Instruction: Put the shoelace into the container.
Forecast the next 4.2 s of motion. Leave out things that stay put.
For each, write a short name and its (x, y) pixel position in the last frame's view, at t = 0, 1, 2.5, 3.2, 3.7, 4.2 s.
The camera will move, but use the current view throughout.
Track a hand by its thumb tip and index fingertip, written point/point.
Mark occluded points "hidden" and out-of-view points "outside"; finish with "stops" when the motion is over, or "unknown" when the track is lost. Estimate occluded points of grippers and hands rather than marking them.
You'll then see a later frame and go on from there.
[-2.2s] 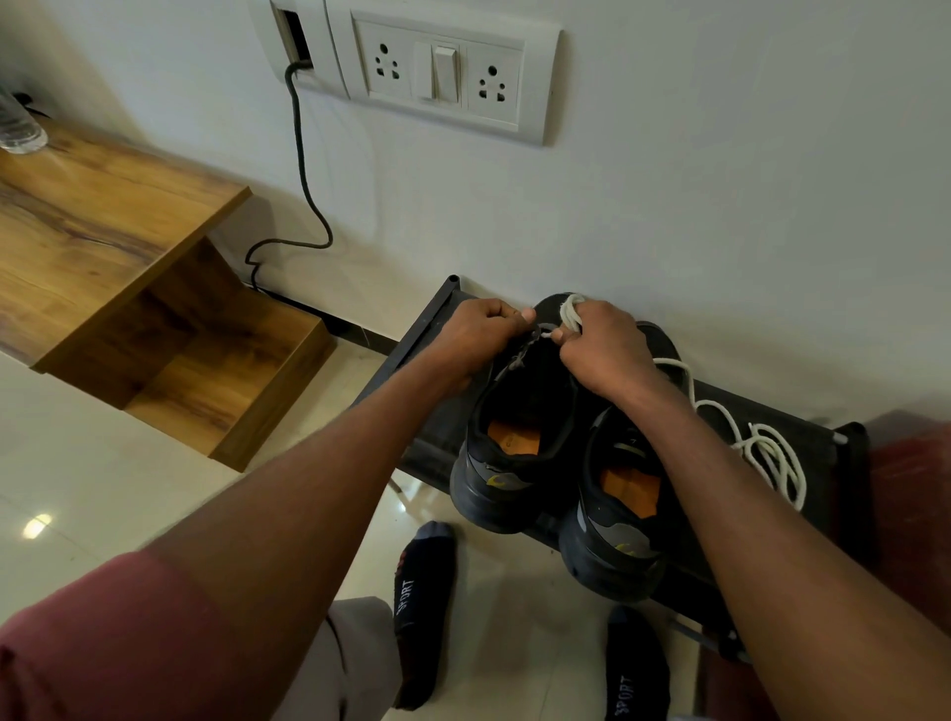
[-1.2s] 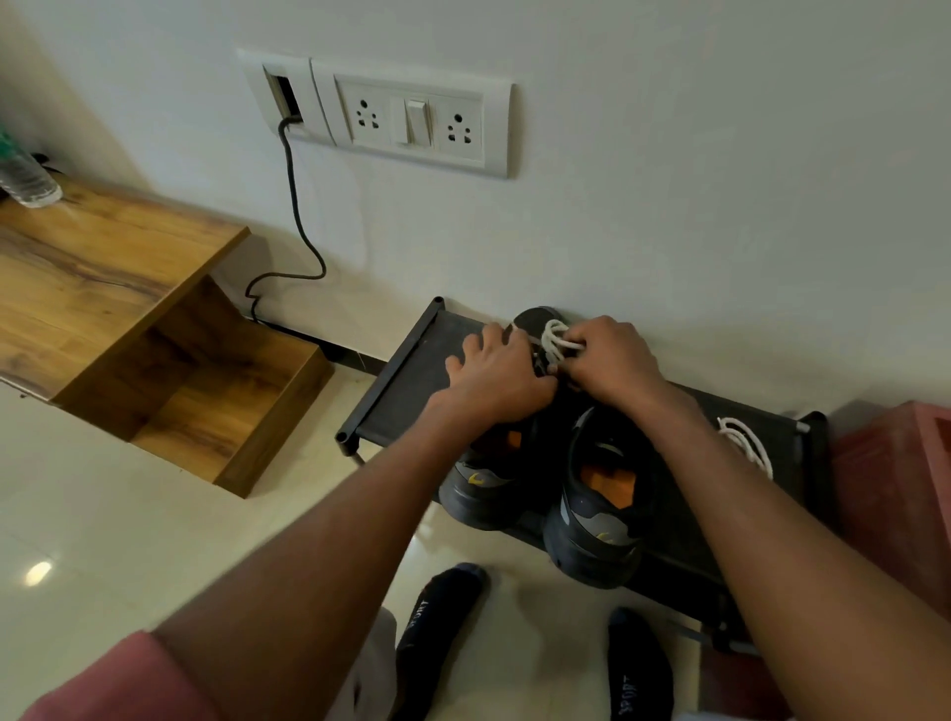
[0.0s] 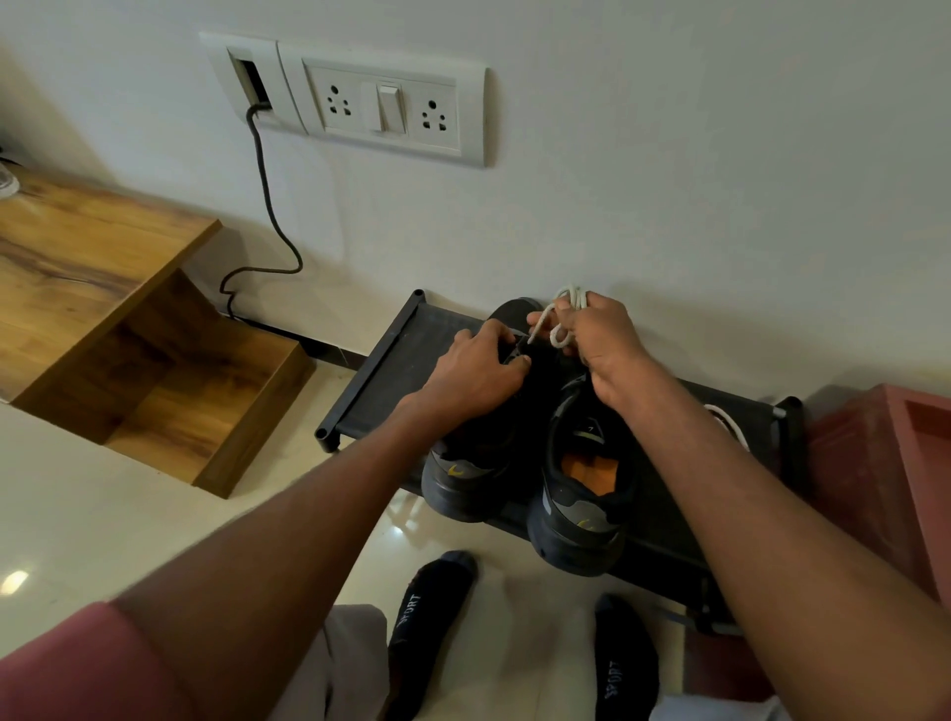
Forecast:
white shoelace: (565, 315) (546, 327) (565, 313) (700, 250) (750, 343) (702, 456)
black sneaker with orange insole: (478, 431) (476, 431) (482, 422) (515, 436) (515, 436) (529, 416)
left hand: (530, 356)/(512, 342) (530, 347)/(518, 359) (518, 333)/(509, 347) (641, 336)/(647, 303) (732, 402)/(728, 383) (572, 422)/(537, 387)
right hand: (564, 307)/(551, 307) (537, 350)/(548, 341) (564, 330)/(558, 330) (704, 217)/(688, 216) (765, 389)/(761, 366) (680, 428)/(685, 402)

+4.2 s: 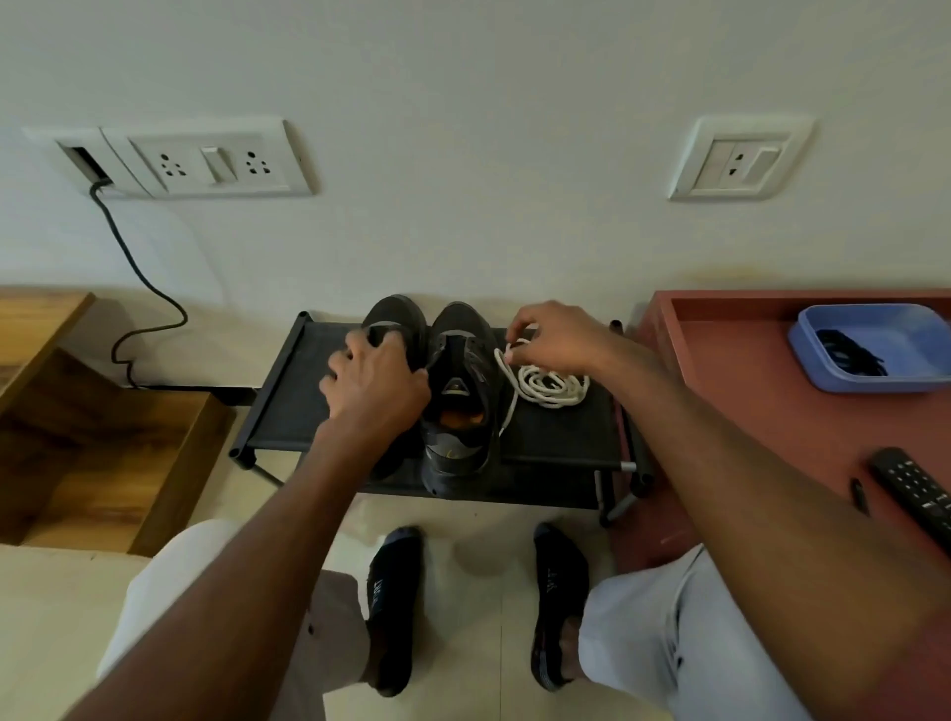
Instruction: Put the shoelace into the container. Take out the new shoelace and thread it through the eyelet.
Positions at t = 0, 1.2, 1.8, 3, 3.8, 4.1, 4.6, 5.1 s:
black shoelace: (851, 354) (851, 354) (851, 354) (835, 353) (766, 189) (606, 278) (477, 287) (467, 272)
left hand: (425, 375)/(396, 358) (398, 418)/(408, 375) (619, 362)/(623, 349) (789, 407)/(776, 393) (746, 274)/(750, 259) (461, 273)/(473, 270) (449, 254)/(458, 254) (281, 253)/(270, 268)
right hand: (506, 358)/(510, 340) (448, 452)/(457, 412) (707, 325)/(689, 315) (865, 345)/(860, 340) (818, 178)/(811, 179) (673, 272)/(674, 282) (481, 333)/(476, 300) (606, 303)/(619, 309)

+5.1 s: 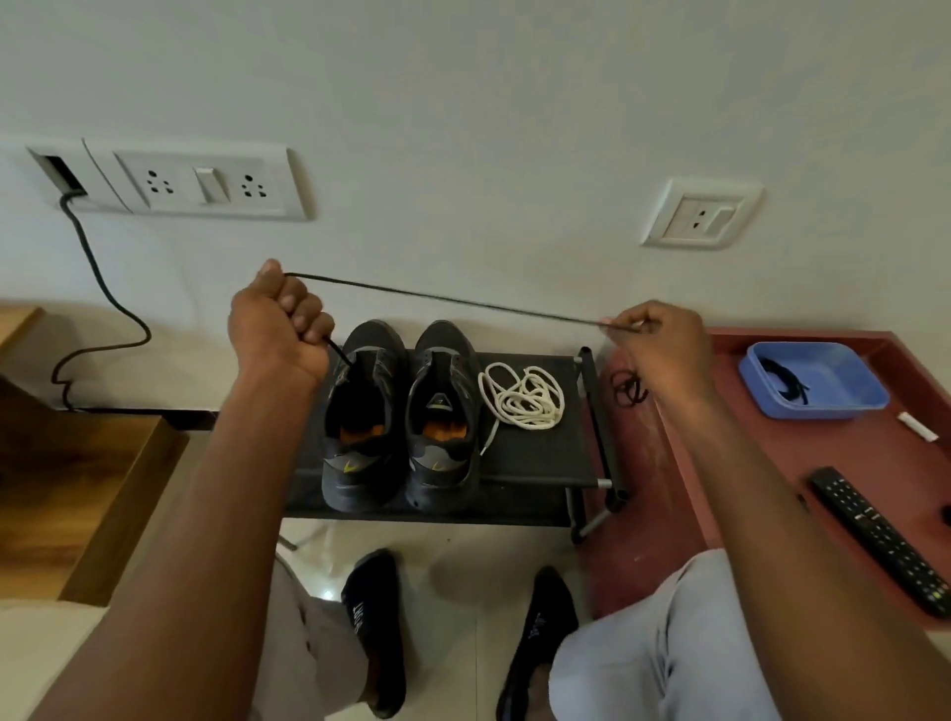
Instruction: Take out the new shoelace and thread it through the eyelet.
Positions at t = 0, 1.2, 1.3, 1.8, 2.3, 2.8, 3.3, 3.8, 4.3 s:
black shoelace: (468, 303) (521, 406) (520, 354) (572, 345) (476, 336) (479, 328) (491, 347) (484, 322) (491, 375)
left hand: (284, 277)/(275, 292) (480, 345)/(492, 346) (514, 347)/(520, 353) (475, 330)/(480, 347) (463, 302)/(466, 301) (438, 302)/(445, 302) (441, 306)/(440, 310) (422, 307)/(425, 317) (454, 299)/(449, 316)
right hand: (594, 336)/(604, 342) (541, 399)/(545, 393) (529, 349)/(533, 349) (617, 295)/(618, 293) (475, 348)/(467, 339) (538, 332)/(534, 299) (522, 339)/(501, 290) (504, 343)/(507, 318) (461, 325)/(454, 317)

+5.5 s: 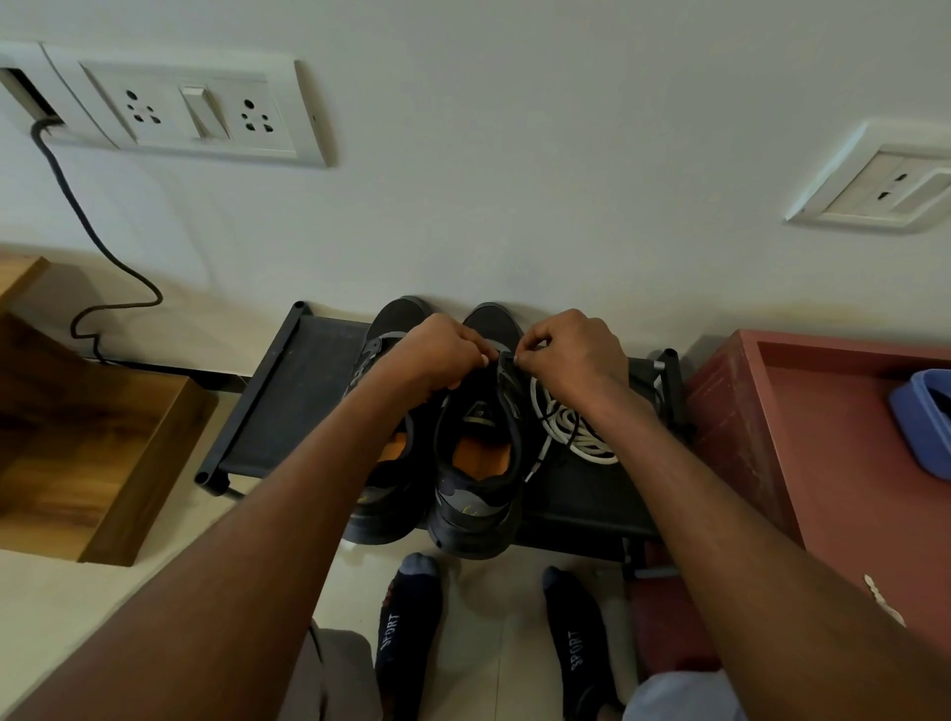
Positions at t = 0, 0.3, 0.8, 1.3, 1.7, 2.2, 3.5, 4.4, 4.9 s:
black shoelace: (553, 409) (549, 408) (547, 417) (553, 414) (557, 424) (555, 438) (564, 407) (564, 408) (516, 363)
left hand: (478, 355)/(495, 359) (479, 363)/(494, 361) (471, 369)/(493, 366) (491, 365)/(511, 352) (471, 362)/(506, 351) (478, 372)/(505, 362) (492, 358)/(492, 358) (484, 350)/(479, 345) (479, 313)/(474, 306)
right hand: (520, 352)/(517, 352) (522, 351)/(516, 352) (522, 353)/(512, 353) (518, 359)/(507, 357) (497, 366)/(510, 373) (496, 378)/(509, 370) (521, 366)/(513, 357) (530, 370)/(516, 357) (492, 326)/(488, 311)

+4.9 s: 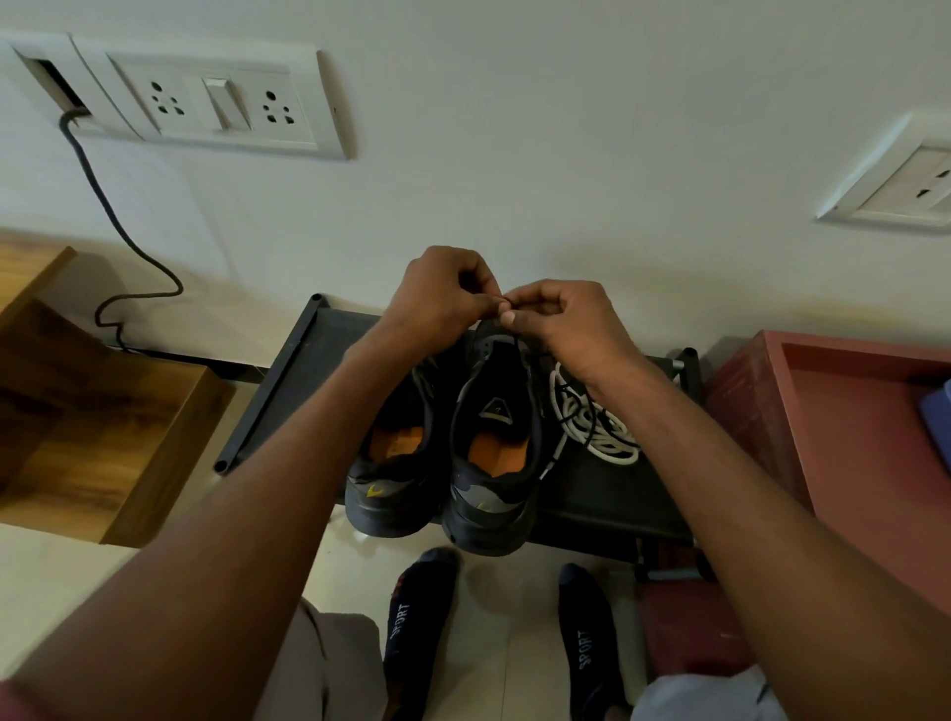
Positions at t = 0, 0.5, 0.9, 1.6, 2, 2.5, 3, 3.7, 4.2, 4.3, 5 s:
black shoelace: (532, 360) (572, 410) (494, 347) (490, 345) (492, 342) (502, 342) (457, 312) (516, 345) (475, 313) (473, 306) (500, 345)
left hand: (495, 308)/(490, 301) (482, 361)/(469, 352) (466, 350)/(478, 354) (465, 342)/(477, 351) (486, 325)/(470, 343) (457, 303)/(460, 311) (397, 211)/(401, 225) (495, 312)/(472, 337) (459, 254)/(467, 299) (454, 253)/(467, 291) (491, 330)/(456, 346)
right hand: (509, 322)/(505, 307) (517, 330)/(512, 323) (503, 344)/(497, 342) (491, 345)/(490, 345) (516, 350)/(492, 344) (503, 372)/(512, 338) (499, 366)/(513, 339) (530, 376)/(529, 351) (545, 350)/(523, 331) (521, 331)/(509, 309) (499, 363)/(521, 339)

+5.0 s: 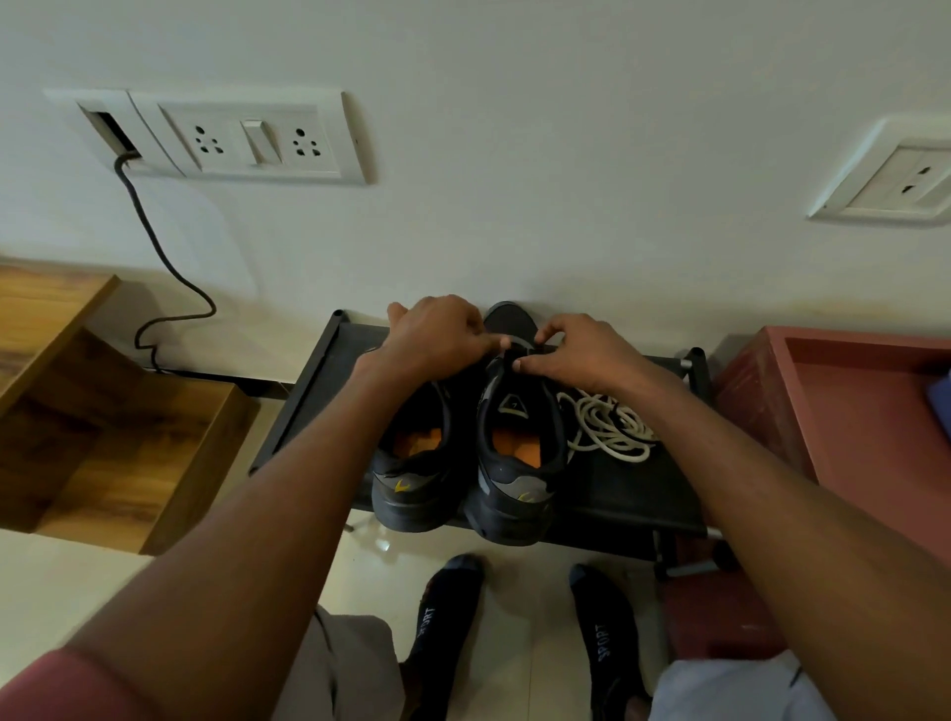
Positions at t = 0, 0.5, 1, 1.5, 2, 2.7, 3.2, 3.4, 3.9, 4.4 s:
black shoelace: (513, 348) (492, 332) (481, 319) (496, 265) (480, 286) (487, 308) (463, 336) (451, 297) (476, 277) (601, 347)
left hand: (504, 334)/(471, 351) (476, 308)/(460, 313) (456, 231)/(454, 265) (473, 52)/(509, 81) (458, 105)/(472, 142) (487, 322)/(477, 334) (428, 273)/(399, 294) (405, 200)/(390, 248) (467, 149)/(448, 152) (488, 361)/(459, 366)
right hand: (513, 365)/(533, 343) (519, 371)/(535, 344) (548, 300)/(548, 317) (614, 136)/(576, 134) (575, 199)/(580, 121) (513, 388)/(527, 348) (538, 353)/(562, 353) (561, 333)/(589, 349) (512, 266)/(495, 222) (543, 265)/(532, 301)

